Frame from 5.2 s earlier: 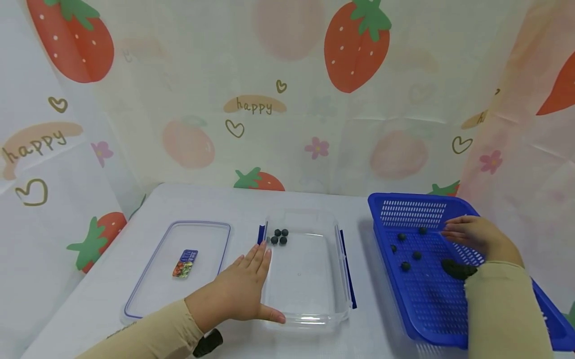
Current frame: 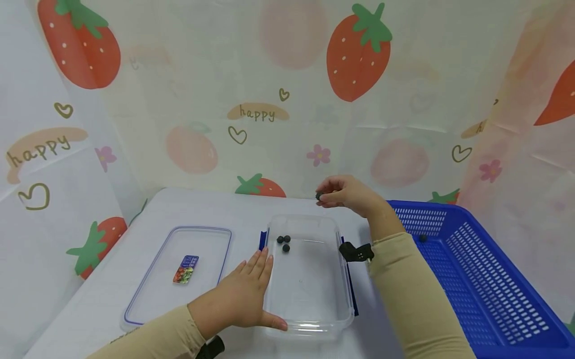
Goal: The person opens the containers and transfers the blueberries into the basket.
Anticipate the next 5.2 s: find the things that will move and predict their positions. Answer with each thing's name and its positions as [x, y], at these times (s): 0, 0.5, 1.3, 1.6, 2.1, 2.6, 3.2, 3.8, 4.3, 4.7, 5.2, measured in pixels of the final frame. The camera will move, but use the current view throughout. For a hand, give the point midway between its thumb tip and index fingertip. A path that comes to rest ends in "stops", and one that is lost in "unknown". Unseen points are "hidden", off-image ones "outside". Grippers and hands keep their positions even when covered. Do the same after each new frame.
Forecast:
dark blueberry: [319, 195] [359, 190] [420, 229] [434, 248] [452, 248] [438, 247] [422, 245] stops
right hand: [313, 195] [350, 191] [407, 227] [420, 245] [437, 244] [447, 242] [445, 234] [413, 203] [359, 193] [319, 201] [285, 216]

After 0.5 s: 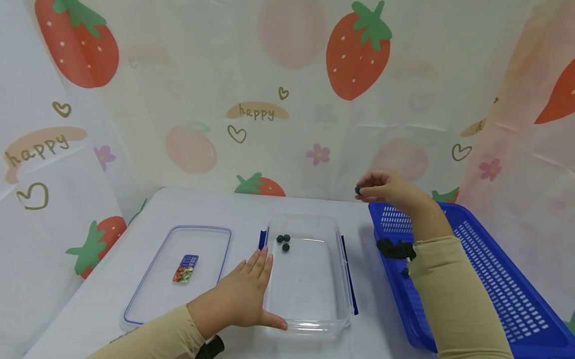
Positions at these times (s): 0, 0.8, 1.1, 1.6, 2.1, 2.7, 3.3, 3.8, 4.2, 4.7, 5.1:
dark blueberry: [358, 189] [420, 228] [434, 246] [452, 247] [438, 245] [422, 244] stops
right hand: [350, 190] [407, 225] [420, 244] [436, 242] [447, 241] [445, 233] [413, 201] [359, 192] [319, 200] [285, 215] [284, 230]

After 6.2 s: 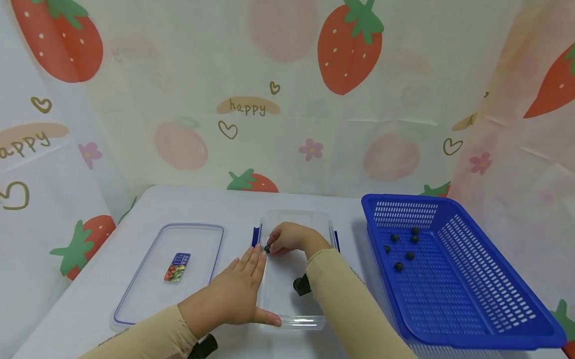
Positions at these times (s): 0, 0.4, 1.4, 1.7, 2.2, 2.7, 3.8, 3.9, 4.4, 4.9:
dark blueberry: [268, 248] [266, 240] [293, 190] [323, 180] [377, 186] [429, 216] [447, 258] [429, 271] stops
right hand: [268, 245] [264, 237] [289, 191] [316, 181] [367, 186] [415, 212] [435, 249] [435, 250] [437, 237] [428, 211]

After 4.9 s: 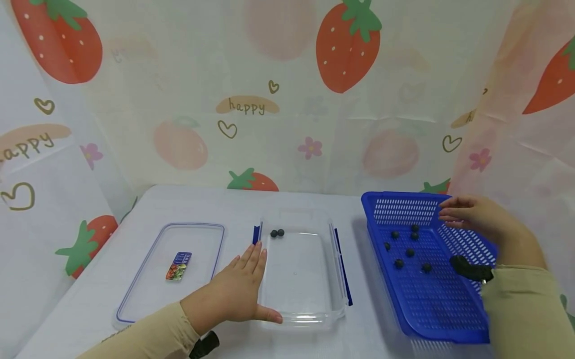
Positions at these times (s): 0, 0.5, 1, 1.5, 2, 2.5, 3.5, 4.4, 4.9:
dark blueberry: [274, 233] [274, 233] [274, 233] [274, 233] [274, 233] [274, 233] [268, 251] [269, 223] [294, 205]
right hand: [427, 208] [376, 191] [322, 197] [282, 206] [268, 219] [272, 228] [268, 246] [269, 222] [291, 204]

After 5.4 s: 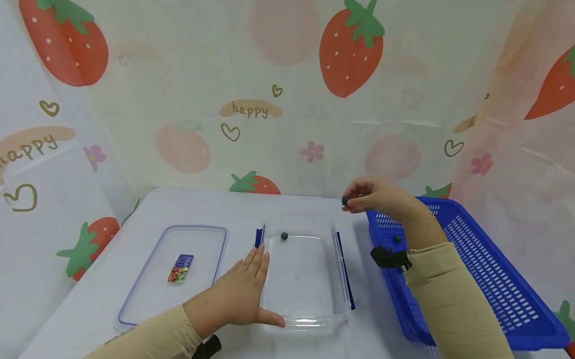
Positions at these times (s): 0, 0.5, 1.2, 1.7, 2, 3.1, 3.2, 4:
dark blueberry: [346, 200] [404, 219] [423, 253] [423, 269] [405, 282] hidden hidden hidden
right hand: [338, 201] [391, 216] [411, 250] [412, 263] [412, 261] [384, 206] [375, 202] [305, 205]

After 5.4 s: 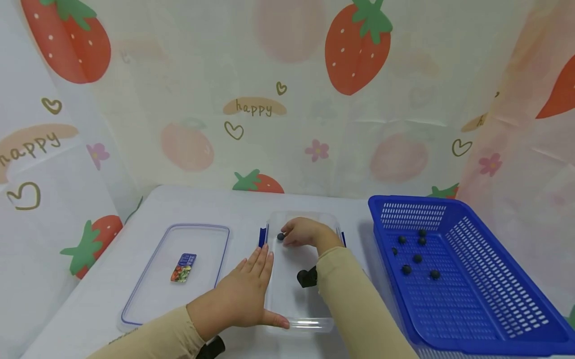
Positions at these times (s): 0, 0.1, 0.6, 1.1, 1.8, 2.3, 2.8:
dark blueberry: [280, 236] [279, 237] [275, 242] [274, 241] [288, 213] [325, 204] [377, 205]
right hand: [280, 234] [278, 235] [273, 241] [272, 236] [285, 212] [319, 203] [367, 204]

